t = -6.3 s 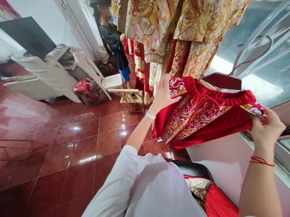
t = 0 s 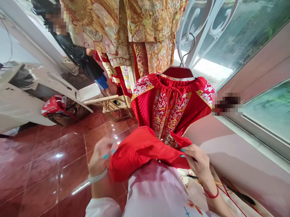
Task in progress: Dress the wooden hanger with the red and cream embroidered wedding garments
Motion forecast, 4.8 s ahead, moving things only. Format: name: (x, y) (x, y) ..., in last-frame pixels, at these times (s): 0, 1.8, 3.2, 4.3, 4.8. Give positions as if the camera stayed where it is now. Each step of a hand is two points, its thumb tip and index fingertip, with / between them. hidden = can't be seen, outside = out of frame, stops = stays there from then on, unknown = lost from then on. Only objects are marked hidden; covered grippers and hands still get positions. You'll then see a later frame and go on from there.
red pleated embroidered skirt: (170, 107) (177, 107) (178, 108) (182, 116) (182, 116)
red jacket with gold embroidery: (145, 151) (111, 121) (132, 107) (134, 111) (136, 111)
right hand: (184, 151)/(181, 155) (205, 103)/(205, 99) (208, 103)/(190, 105) unknown

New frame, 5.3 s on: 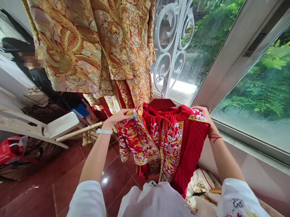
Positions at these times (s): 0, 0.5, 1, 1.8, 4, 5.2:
red jacket with gold embroidery: (138, 137) (143, 130) (145, 135) (154, 122) (157, 128) (156, 128)
left hand: (134, 118)/(136, 112) (137, 117)/(137, 107) (133, 116)/(130, 112) (151, 129)/(144, 123) (158, 168)/(158, 166) unknown
right hand: (189, 106)/(189, 109) (199, 117)/(194, 114) (189, 128)/(186, 115) (170, 133)/(170, 123) (165, 173)/(163, 168) (161, 172)/(159, 165)

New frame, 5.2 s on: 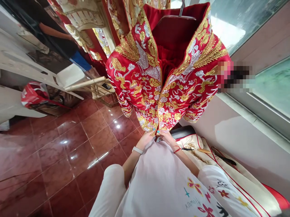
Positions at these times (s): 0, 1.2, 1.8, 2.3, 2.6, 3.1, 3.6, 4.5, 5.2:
right hand: (158, 132)/(157, 126) (157, 130)/(158, 125) (159, 134)/(158, 130) (159, 132)/(158, 131) (158, 132)/(159, 129) (159, 130)/(160, 127) (159, 130)/(160, 127) (160, 130)/(160, 126) (160, 127)/(163, 128)

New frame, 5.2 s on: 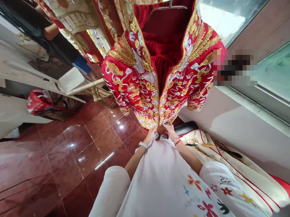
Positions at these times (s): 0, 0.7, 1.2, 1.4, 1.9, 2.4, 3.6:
left hand: (158, 126)/(157, 129) (158, 126)/(158, 131) (159, 130)/(157, 132) (158, 125)/(158, 122) (158, 118)/(157, 116) (160, 109)/(160, 112) (109, 72)/(107, 62)
right hand: (162, 124)/(165, 125) (158, 127)/(161, 130) (157, 123)/(160, 127) (155, 124)/(159, 129) (155, 112)/(159, 117) (156, 65)/(161, 79) (216, 48)/(208, 50)

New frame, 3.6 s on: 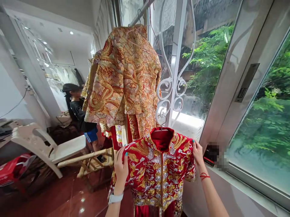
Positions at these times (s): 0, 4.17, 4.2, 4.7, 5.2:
wooden hanger with black ends: hidden outside outside (175, 169) (160, 136)
left hand: (125, 154)/(125, 147) outside outside (144, 184)/(147, 182) (132, 144)/(127, 152)
right hand: (192, 141)/(188, 140) outside outside (176, 148)/(171, 150) (161, 116)/(162, 125)

